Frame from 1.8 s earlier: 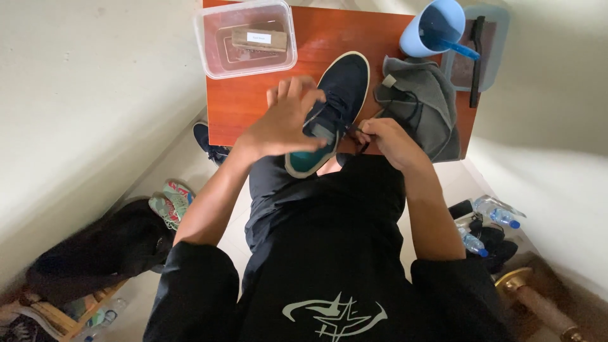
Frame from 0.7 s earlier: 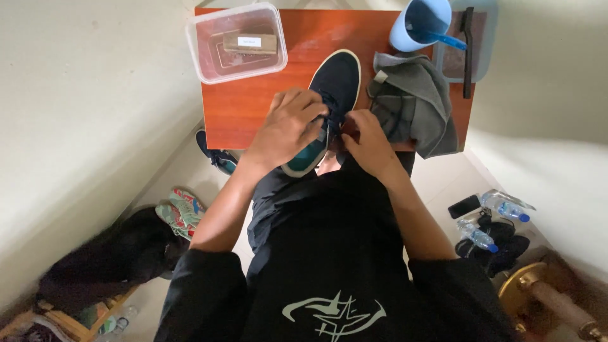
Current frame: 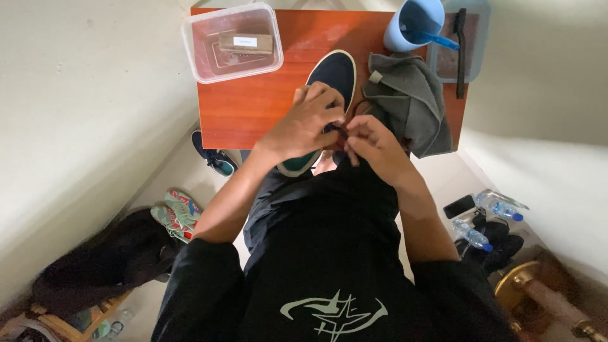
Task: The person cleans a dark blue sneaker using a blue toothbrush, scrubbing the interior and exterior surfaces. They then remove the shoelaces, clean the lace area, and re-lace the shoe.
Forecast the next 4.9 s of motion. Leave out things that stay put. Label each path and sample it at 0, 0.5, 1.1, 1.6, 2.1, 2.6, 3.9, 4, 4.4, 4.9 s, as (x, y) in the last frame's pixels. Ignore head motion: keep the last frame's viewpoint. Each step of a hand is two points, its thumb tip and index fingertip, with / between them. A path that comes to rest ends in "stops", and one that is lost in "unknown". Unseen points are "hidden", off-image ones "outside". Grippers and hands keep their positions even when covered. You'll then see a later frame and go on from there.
dark blue shoelace: (340, 130) (321, 138) (386, 112) (319, 116) (341, 144) (345, 151) (326, 110) stops
left hand: (339, 134)/(340, 128) (312, 163)/(304, 158) (380, 147)/(391, 130) (338, 70)/(368, 85) (324, 121)/(343, 127) (275, 123)/(291, 129) (294, 112)/(299, 114) (296, 117)/(301, 114) (296, 133)/(302, 108) (299, 131)/(303, 109)
right hand: (351, 139)/(349, 129) (340, 130)/(340, 123) (405, 93)/(387, 90) (329, 121)/(315, 113) (346, 145)/(334, 129) (359, 139)/(359, 152) (339, 108)/(336, 100) (327, 110)/(325, 102) (328, 110)/(329, 106) (325, 109)/(329, 107)

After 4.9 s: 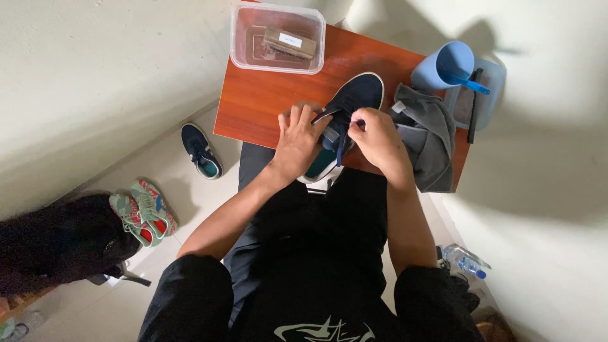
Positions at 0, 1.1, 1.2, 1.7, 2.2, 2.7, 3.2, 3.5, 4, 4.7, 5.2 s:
dark blue shoelace: (346, 125) (341, 126) (340, 125) (336, 130) (342, 128) (338, 121) (335, 115) (333, 113) stops
left hand: (316, 141)/(327, 120) (311, 143)/(329, 122) (310, 140)/(328, 121) (305, 142)/(326, 122) (305, 144)/(325, 121) (309, 144)/(327, 117) (304, 144)/(326, 119) (315, 130)/(326, 113) (317, 137)/(325, 116) (310, 133)/(326, 121) (314, 137)/(329, 120)
right hand: (350, 125)/(352, 125) (347, 126)/(345, 122) (345, 126)/(345, 123) (340, 128)/(340, 127) (342, 133)/(341, 126) (336, 123)/(340, 120) (340, 121)/(339, 122) (337, 119)/(334, 117) (336, 114)/(334, 116) (338, 122)/(340, 123) (343, 118)/(339, 121)

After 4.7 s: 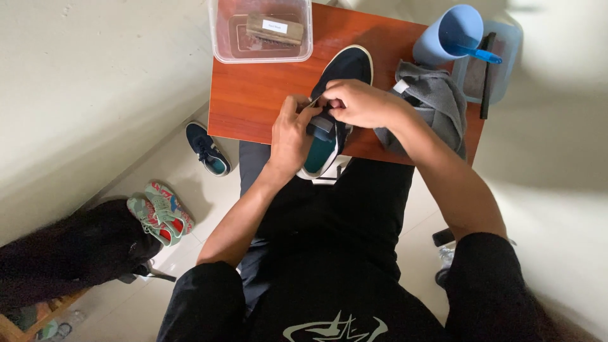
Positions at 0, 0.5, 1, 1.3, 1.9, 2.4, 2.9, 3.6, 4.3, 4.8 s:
dark blue shoelace: (325, 103) (322, 102) (330, 92) (294, 68) (320, 103) (314, 106) (310, 93) (315, 99) (326, 100) (336, 103)
left hand: (304, 125)/(319, 112) (309, 130)/(322, 110) (329, 129)/(322, 93) (303, 85)/(311, 99) (310, 109)/(303, 99) (269, 85)/(266, 103) (304, 89)/(302, 110) (309, 92)/(309, 108) (325, 132)/(316, 115) (311, 131)/(316, 115)
right hand: (332, 111)/(335, 112) (337, 107)/(333, 110) (334, 40)/(333, 48) (346, 53)/(344, 30) (342, 114)/(354, 107) (348, 136)/(352, 134) (311, 95)/(306, 81) (319, 101)/(304, 90) (335, 97)/(324, 91) (340, 87)/(337, 95)

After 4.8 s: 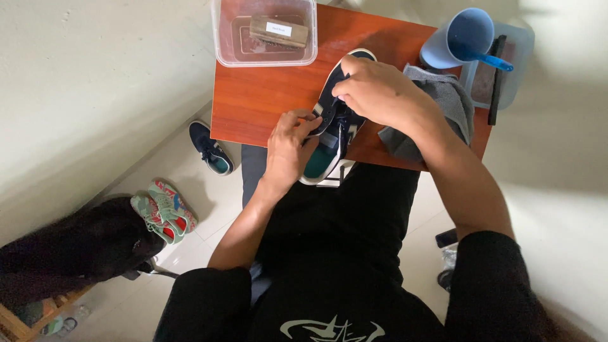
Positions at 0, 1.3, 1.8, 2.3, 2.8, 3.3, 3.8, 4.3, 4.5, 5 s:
dark blue shoelace: (340, 108) (329, 112) (338, 129) (336, 116) (330, 132) (330, 112) (330, 109) (324, 145) (331, 130) (336, 149)
left hand: (314, 136)/(319, 120) (320, 106)/(321, 104) (318, 105)/(318, 104) (319, 107)/(321, 105) (313, 104)/(319, 106) (312, 103)/(316, 120) (312, 104)/(319, 115) (308, 103)/(314, 114) (310, 103)/(317, 111) (315, 110)/(323, 103)
right hand: (344, 92)/(341, 100) (323, 122)/(332, 118) (339, 147)/(342, 152) (321, 137)/(330, 123) (330, 153)/(335, 161) (321, 136)/(327, 148) (319, 129)/(335, 120) (325, 193)/(339, 201) (342, 164)/(346, 172) (338, 164)/(344, 157)

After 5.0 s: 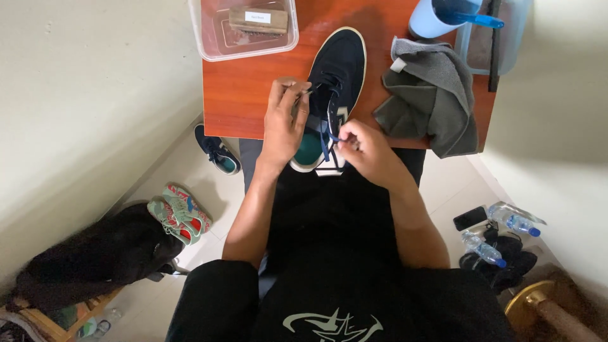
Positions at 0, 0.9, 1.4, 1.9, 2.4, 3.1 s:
dark blue shoelace: (331, 133) (374, 88) (370, 86) (354, 72) (329, 76) (335, 94)
left hand: (303, 93)/(310, 85) (364, 86)/(352, 101) (357, 57)/(345, 84) (326, 46)/(330, 67) (308, 77)/(289, 69) (328, 113)/(321, 105)
right hand: (335, 149)/(341, 141) (382, 97)/(385, 101) (360, 106)/(355, 97) (367, 95)/(364, 110) (348, 99)/(355, 98) (340, 104)/(345, 101)

